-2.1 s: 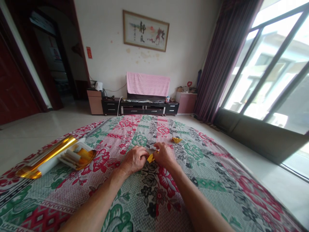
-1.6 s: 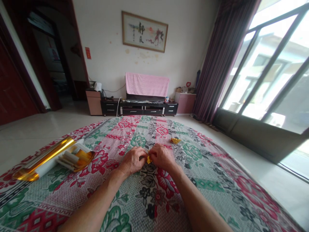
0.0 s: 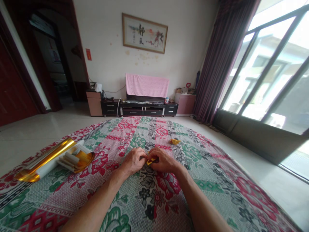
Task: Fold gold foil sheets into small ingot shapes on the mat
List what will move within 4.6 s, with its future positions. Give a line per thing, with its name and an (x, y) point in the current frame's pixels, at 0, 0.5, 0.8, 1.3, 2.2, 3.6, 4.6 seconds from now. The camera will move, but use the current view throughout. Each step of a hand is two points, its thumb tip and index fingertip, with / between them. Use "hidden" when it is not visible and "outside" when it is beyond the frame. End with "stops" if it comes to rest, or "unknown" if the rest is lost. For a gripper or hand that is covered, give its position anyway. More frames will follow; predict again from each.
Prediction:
right hand: (154, 165)/(149, 162) (153, 161)/(147, 162) (153, 162)/(148, 163) (152, 160)/(149, 162) (155, 160)/(153, 163) stops

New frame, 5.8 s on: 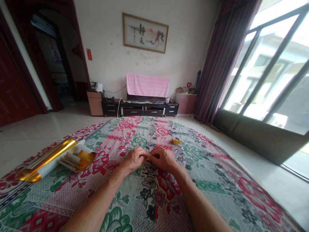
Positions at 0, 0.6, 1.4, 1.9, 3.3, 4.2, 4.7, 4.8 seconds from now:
right hand: (153, 157)/(152, 161) (152, 158)/(153, 161) (153, 157)/(154, 161) (154, 158)/(152, 158) (152, 159)/(150, 160) (154, 159)/(150, 157) (156, 155)/(151, 154) (156, 156)/(151, 154)

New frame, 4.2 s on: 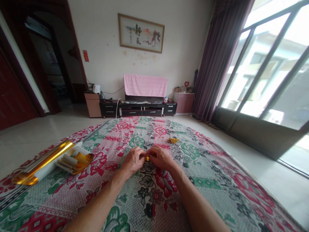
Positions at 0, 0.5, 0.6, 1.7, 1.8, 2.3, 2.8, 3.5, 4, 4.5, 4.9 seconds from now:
right hand: (152, 158)/(148, 156) (154, 155)/(149, 153) (154, 155)/(148, 154) (154, 155)/(149, 154) (153, 155)/(149, 155) (152, 159)/(148, 159) (153, 159)/(148, 162) (152, 161)/(150, 163) (153, 158)/(148, 160) stops

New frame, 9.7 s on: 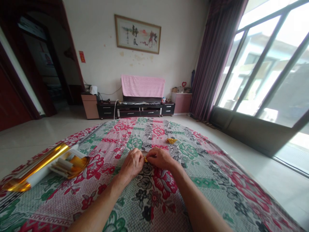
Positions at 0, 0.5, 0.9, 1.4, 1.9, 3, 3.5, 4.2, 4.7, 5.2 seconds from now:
left hand: (142, 156)/(142, 160) (142, 156)/(142, 160) (141, 156)/(142, 160) (141, 157)/(142, 159) (140, 158)/(144, 158) (139, 159)/(143, 158) (138, 157)/(142, 156) (142, 161)/(143, 160) (137, 158)/(141, 161) (135, 158)/(141, 162)
right hand: (150, 159)/(146, 161) (150, 160)/(146, 161) (149, 159)/(146, 161) (148, 159)/(147, 160) (149, 159)/(146, 161) (150, 155)/(146, 154) (148, 155)/(144, 155) (150, 155)/(145, 151) (146, 155)/(143, 151) (148, 160)/(143, 161)

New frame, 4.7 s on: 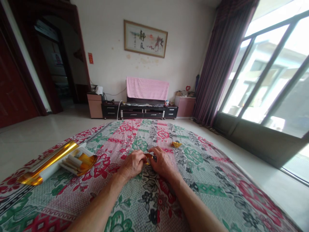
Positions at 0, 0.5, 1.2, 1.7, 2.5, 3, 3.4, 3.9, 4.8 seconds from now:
left hand: (142, 160)/(146, 163) (141, 160)/(146, 164) (144, 162)/(147, 164) (143, 163)/(147, 164) (144, 162)/(147, 164) (142, 160)/(146, 162) (141, 158)/(145, 160) (142, 157)/(147, 155) (142, 155)/(147, 153)
right hand: (152, 158)/(149, 153) (153, 162)/(148, 163) (153, 164)/(148, 162) (152, 161)/(147, 161) (153, 164)/(148, 165) (151, 161)/(148, 162) (151, 158)/(147, 160) stops

